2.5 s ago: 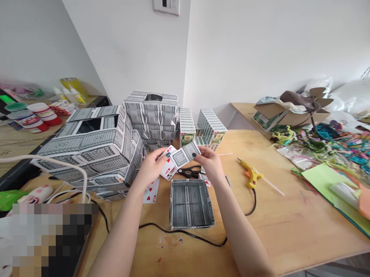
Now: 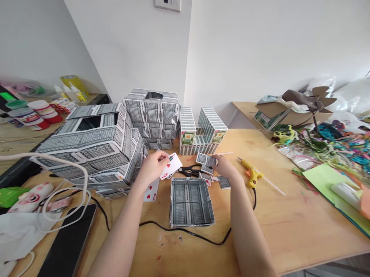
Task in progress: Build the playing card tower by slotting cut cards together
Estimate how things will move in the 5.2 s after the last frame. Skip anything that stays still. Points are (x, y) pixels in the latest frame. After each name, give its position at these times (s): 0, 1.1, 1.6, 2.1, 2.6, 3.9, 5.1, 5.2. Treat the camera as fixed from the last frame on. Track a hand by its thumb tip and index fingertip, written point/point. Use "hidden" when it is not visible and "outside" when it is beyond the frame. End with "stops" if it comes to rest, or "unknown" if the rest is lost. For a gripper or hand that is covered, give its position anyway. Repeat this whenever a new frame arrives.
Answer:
folded patterned card piece: (205, 161) (210, 158) (210, 158) (204, 162) (197, 163) stops
cut patterned card piece: (207, 170) hidden (188, 162) (175, 159) (177, 161) stops
left hand: (170, 160)/(169, 160) (170, 167)/(168, 168) (183, 158)/(186, 164) (177, 165)/(176, 167) stops

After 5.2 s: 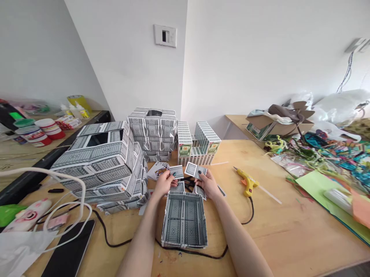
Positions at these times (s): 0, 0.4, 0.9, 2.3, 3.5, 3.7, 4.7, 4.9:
cut patterned card piece: (176, 172) (178, 173) (182, 175) (184, 173) (180, 178) (178, 177) (183, 179) (183, 176)
left hand: (176, 176)/(173, 178) (178, 176)/(174, 178) (178, 178)/(176, 181) (179, 177)/(178, 178) (178, 177)/(178, 174) (177, 176)/(176, 173) (182, 177)/(180, 174) (181, 176)/(180, 172)
right hand: (200, 173)/(201, 172) (198, 174)/(198, 173) (198, 175)/(200, 175) (197, 175)/(199, 174) (197, 175)/(198, 174) (195, 176)/(197, 175) (192, 178)/(194, 179) (196, 174)/(196, 174)

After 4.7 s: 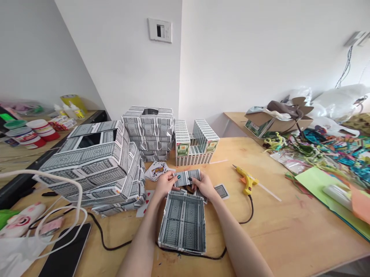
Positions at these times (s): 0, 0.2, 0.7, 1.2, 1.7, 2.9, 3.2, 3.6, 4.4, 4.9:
folded patterned card piece: (193, 176) (193, 175) (192, 175) (193, 175) (195, 172) (199, 171) (208, 173) stops
cut patterned card piece: (182, 178) (181, 176) (181, 177) (182, 176) (184, 171) (194, 170) (197, 170) stops
face card with patterned back: hidden hidden hidden hidden hidden (169, 171) (182, 174) (187, 172) (191, 169) (193, 168)
left hand: (180, 177)/(179, 174) (179, 176)/(178, 172) (180, 178)/(178, 178) (182, 180)/(180, 173) (176, 172)/(177, 170) (170, 173)/(172, 171) (176, 175)/(181, 176) (166, 175)/(162, 164) (164, 172)/(165, 169) (165, 173)/(168, 168)
right hand: (190, 178)/(193, 179) (195, 174)/(194, 174) (195, 173)/(194, 174) (194, 174)/(194, 174) (198, 171)/(198, 172) (205, 170)/(206, 165) (195, 175)/(190, 172) (196, 174)/(194, 171) (197, 171)/(196, 172) (197, 172)/(198, 171)

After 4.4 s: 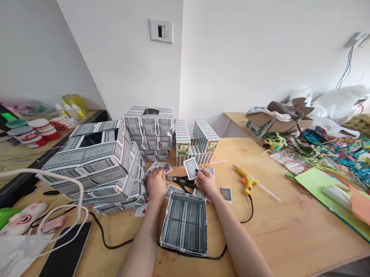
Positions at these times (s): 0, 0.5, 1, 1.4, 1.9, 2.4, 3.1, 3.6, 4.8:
open tray made of playing cards: (184, 222) (184, 222) (185, 223) (187, 220) (185, 226) (185, 226) (185, 226) (185, 226) (189, 215)
face card with patterned back: (191, 168) (193, 168) (196, 166) (189, 183) (184, 192) (180, 198) (179, 201) (177, 202) (175, 193)
left hand: (164, 171)/(165, 169) (165, 172)/(169, 168) (175, 203)/(185, 187) (169, 192)/(175, 184) (177, 203)/(175, 184) (171, 208)/(174, 188) (173, 206)/(177, 190) (174, 211)/(176, 192) (171, 201)/(172, 187)
right hand: (197, 171)/(197, 172) (198, 172)/(199, 171) (201, 172)/(202, 168) (197, 180)/(195, 173) (189, 200)/(186, 182) (187, 210)/(186, 191) (186, 213)/(185, 194) (195, 205)/(189, 190) (202, 191)/(197, 189)

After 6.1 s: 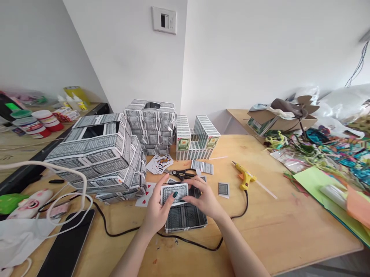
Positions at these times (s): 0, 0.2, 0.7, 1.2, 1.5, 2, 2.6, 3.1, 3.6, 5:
open tray made of playing cards: (186, 209) (186, 209) (187, 208) (186, 207) (187, 206) (187, 205) (187, 205) (188, 200) (186, 172) (184, 156)
face card with patterned back: (174, 193) (190, 174) (184, 177) (197, 169) (207, 166) (208, 167) (206, 171) stops
left hand: (173, 194)/(167, 176) (165, 193)/(164, 175) (173, 191)/(175, 180) (170, 190)/(172, 180) (171, 189)/(174, 178) (170, 189)/(175, 181) (171, 191)/(176, 180) (166, 187)/(169, 173) (186, 202)/(167, 174) (167, 167)/(157, 151)
right hand: (184, 196)/(184, 185) (199, 179)/(199, 182) (192, 178)/(192, 181) (204, 173)/(204, 178) (212, 171)/(212, 177) (214, 173)/(214, 176) (195, 181)/(197, 189) (202, 182)/(202, 186) (203, 176)/(202, 170) (214, 174)/(202, 167)

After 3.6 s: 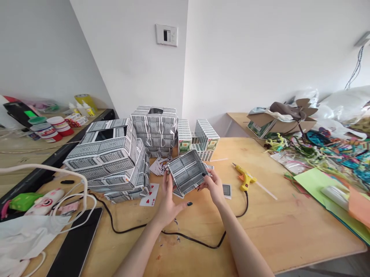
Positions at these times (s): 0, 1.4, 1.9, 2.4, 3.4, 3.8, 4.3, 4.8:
open tray made of playing cards: (187, 172) (185, 156) (140, 142) (92, 126) stops
face card with patterned back: (209, 169) (209, 169) (209, 169) (209, 169) (209, 165) (186, 176) (168, 172) (167, 172)
left hand: (187, 200)/(170, 174) (170, 165)/(160, 151) unknown
right hand: (204, 176)/(203, 171) (214, 173)/(202, 167) (203, 181)/(198, 176) (213, 171)/(210, 167) (214, 172)/(213, 168) (197, 182)/(191, 179) (181, 196)/(178, 181) (183, 193)/(182, 180)

